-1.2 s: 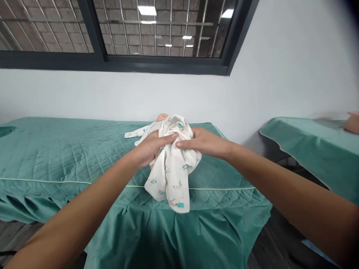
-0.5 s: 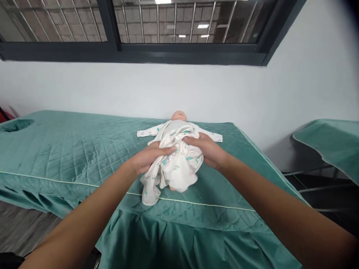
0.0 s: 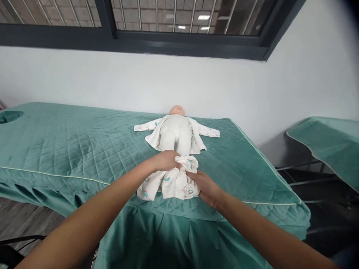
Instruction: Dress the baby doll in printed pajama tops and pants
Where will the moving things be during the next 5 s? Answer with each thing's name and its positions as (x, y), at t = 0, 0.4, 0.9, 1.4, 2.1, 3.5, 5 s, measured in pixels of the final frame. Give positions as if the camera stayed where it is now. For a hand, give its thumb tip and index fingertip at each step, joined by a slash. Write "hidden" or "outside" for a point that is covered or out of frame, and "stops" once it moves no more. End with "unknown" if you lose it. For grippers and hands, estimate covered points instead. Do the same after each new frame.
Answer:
white printed pajama pants: (173, 181) (173, 184) (177, 183) (179, 165) (172, 155) (173, 153) (173, 152)
left hand: (181, 166)/(180, 167) (185, 173)/(185, 173) (191, 166)/(191, 167) (188, 147)/(187, 145) (174, 138)/(174, 136) (173, 145)/(175, 140) (169, 135)/(171, 138)
right hand: (182, 171)/(179, 170) (184, 171)/(181, 170) (195, 165)/(190, 163) (196, 150)/(193, 147) (177, 142)/(178, 137) (179, 133)/(179, 134) (175, 145)/(173, 142)

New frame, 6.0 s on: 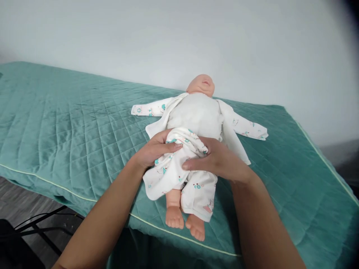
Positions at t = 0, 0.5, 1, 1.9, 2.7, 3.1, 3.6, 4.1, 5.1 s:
white printed pajama pants: (184, 170) (187, 171) (187, 173) (187, 172) (187, 174) (190, 198) (193, 222) (183, 216) (184, 214)
left hand: (184, 147)/(189, 140) (184, 143)/(191, 139) (184, 143)/(192, 140) (185, 143)/(192, 140) (186, 145)/(189, 140) (189, 186)/(188, 184) outside/(181, 237) (158, 230)/(160, 220) (168, 244)/(166, 213)
right hand: (183, 163)/(179, 149) (191, 155)/(184, 139) (190, 151)/(182, 136) (189, 151)/(180, 136) (187, 151)/(179, 137) (182, 161)/(182, 157) (185, 175)/(185, 173) (182, 181)/(184, 177) (180, 188)/(176, 173)

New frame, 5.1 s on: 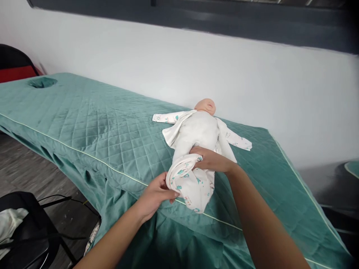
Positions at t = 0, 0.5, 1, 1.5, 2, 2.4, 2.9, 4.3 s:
white printed pajama pants: (191, 182) (190, 179) (188, 171) (188, 172) (188, 166) (188, 165) (189, 170) (191, 172)
left hand: (181, 193)/(179, 181) (167, 167)/(169, 165) (171, 147)/(174, 145) (176, 167)/(174, 168) (170, 149)/(169, 153) (173, 146)/(172, 147) (174, 149)/(178, 146) (178, 123)/(175, 126)
right hand: (188, 166)/(186, 160) (190, 166)/(185, 156) (188, 166)/(182, 155) (188, 160)/(185, 156) (190, 154)/(186, 150) (191, 149)/(194, 151) (192, 144)/(191, 146) (219, 142)/(221, 143)

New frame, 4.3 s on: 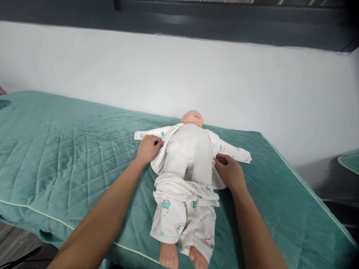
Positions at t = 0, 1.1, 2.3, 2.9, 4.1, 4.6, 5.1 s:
white printed pajama pants: (185, 213) (185, 213) (184, 208) (185, 211) (183, 203) (186, 205) (186, 199)
white printed pajama top: (160, 151) (155, 148) (157, 142) stops
left hand: (163, 141)/(161, 144) (142, 136)/(140, 139) (166, 159)/(167, 159) (169, 174)/(165, 175) (163, 159)/(159, 160) (173, 176)/(171, 170) (167, 158)/(162, 161)
right hand: (214, 159)/(215, 158) (221, 157)/(220, 154) (212, 171)/(208, 172) (214, 187)/(212, 185) (208, 186)/(212, 187) (203, 168)/(207, 171) (206, 167)/(209, 169)

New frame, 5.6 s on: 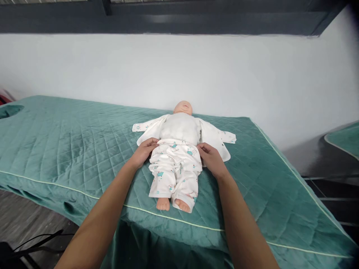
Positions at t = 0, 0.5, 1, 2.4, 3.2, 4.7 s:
left hand: (161, 145)/(161, 145) (162, 152)/(161, 147) (163, 140)/(160, 142) (163, 140)/(161, 145) (162, 140)/(162, 143) (171, 143)/(165, 142)
right hand: (195, 145)/(197, 152) (195, 160)/(198, 157) (199, 147)/(203, 150) (195, 155)/(191, 149) (200, 146)/(197, 146) (198, 141)/(198, 142)

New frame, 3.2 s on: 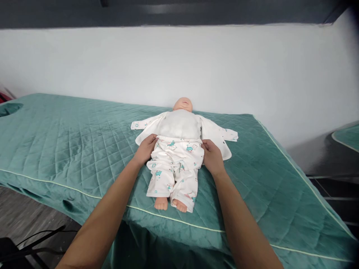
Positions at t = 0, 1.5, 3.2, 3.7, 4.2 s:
left hand: (161, 138)/(161, 142) (169, 141)/(164, 140) (159, 140)/(162, 136) (162, 137)/(167, 130) (163, 134)/(165, 134)
right hand: (200, 144)/(197, 144) (198, 139)/(197, 140) (195, 146)/(199, 143) (194, 141)/(201, 140) (193, 138)/(203, 139)

